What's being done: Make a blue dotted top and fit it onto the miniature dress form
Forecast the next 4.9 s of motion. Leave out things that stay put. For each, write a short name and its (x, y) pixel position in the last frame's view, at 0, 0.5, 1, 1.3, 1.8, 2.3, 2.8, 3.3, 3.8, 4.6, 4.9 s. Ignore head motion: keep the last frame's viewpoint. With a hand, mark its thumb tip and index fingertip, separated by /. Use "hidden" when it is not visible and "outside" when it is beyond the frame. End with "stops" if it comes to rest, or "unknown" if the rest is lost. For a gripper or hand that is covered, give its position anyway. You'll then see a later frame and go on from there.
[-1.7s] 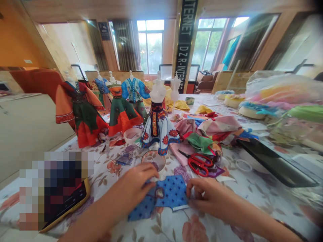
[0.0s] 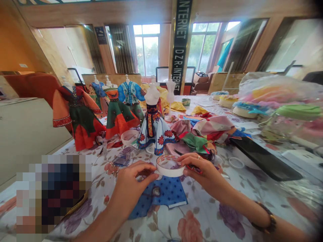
roll of white double-sided tape: (170, 166) (170, 166) (171, 166) (173, 161) (166, 168) (163, 166) (164, 167) (162, 163) stops
left hand: (158, 174)/(158, 171) (161, 175)/(160, 173) (160, 170)/(158, 171) (162, 172)/(156, 166) (171, 182)/(176, 176) (165, 182)/(171, 185) (157, 179)/(173, 173) (166, 173)/(169, 176) (166, 175)/(169, 175) stops
right hand: (182, 170)/(181, 171) (182, 171)/(181, 172) (180, 176)/(180, 173) (182, 172)/(182, 170) (172, 190)/(171, 190) (183, 168)/(180, 167) (175, 172)/(175, 176) (179, 167)/(179, 173) stops

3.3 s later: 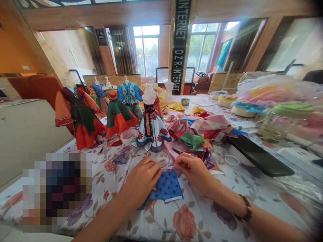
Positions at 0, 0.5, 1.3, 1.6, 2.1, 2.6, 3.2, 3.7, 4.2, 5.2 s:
roll of white double-sided tape: (159, 161) (160, 161) (159, 160) (159, 160) (158, 160) (157, 159) (152, 165) (148, 165) (147, 165) (143, 165)
left hand: (162, 170)/(165, 172) (163, 171)/(166, 171) (159, 173)/(164, 171) (161, 172)/(165, 173) (162, 171)/(165, 172) (160, 168)/(165, 167) (158, 170)/(161, 172) (154, 168)/(158, 170) (151, 166)/(155, 165) (149, 161)/(153, 161)
right hand: (175, 164)/(176, 170) (177, 164)/(177, 169) (178, 165)/(178, 171) (178, 165)/(178, 170) (177, 164)/(177, 169) (177, 161)/(177, 165) (177, 161)/(174, 162) (177, 160)/(172, 154) (212, 166)/(213, 170) (186, 152)/(185, 153)

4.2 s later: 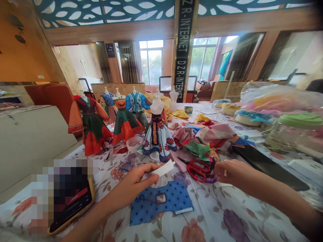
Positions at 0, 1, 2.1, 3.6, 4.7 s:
roll of white double-sided tape: (155, 174) (152, 173) (162, 185) (155, 176) (157, 171)
red-handled scissors: (198, 169) (196, 162) (201, 173) (187, 197) (185, 201)
left hand: (159, 175)/(164, 173) (158, 170)/(162, 170) (172, 186)/(175, 182) (163, 176)/(166, 173) (165, 180)/(170, 177)
right hand: (220, 177)/(222, 181) (194, 162)/(192, 163) (184, 179)/(190, 175) (184, 199)/(191, 197) (181, 206)/(189, 206)

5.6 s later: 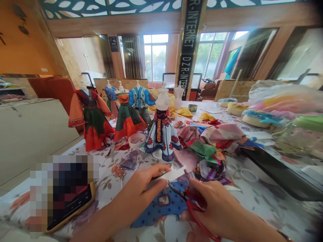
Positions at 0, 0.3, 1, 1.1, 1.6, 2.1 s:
roll of white double-sided tape: (160, 175) (162, 173) (165, 180) (172, 189) (184, 172) (176, 183)
red-handled scissors: (191, 202) (191, 197) (195, 188) (194, 195) (205, 193) (199, 209)
left hand: (167, 180)/(174, 171) (166, 178)/(173, 161) (163, 193)/(178, 174) (167, 198)/(183, 183) (160, 163)/(157, 165) (181, 194)/(187, 176)
right hand: (186, 206)/(192, 201) (192, 197)/(190, 191) (188, 192)/(191, 185) (188, 199)/(190, 194) (194, 190)/(200, 188) (191, 202)/(192, 202)

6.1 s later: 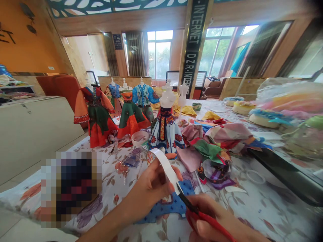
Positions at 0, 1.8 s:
right hand: (196, 228)/(185, 223) (199, 225)/(192, 232)

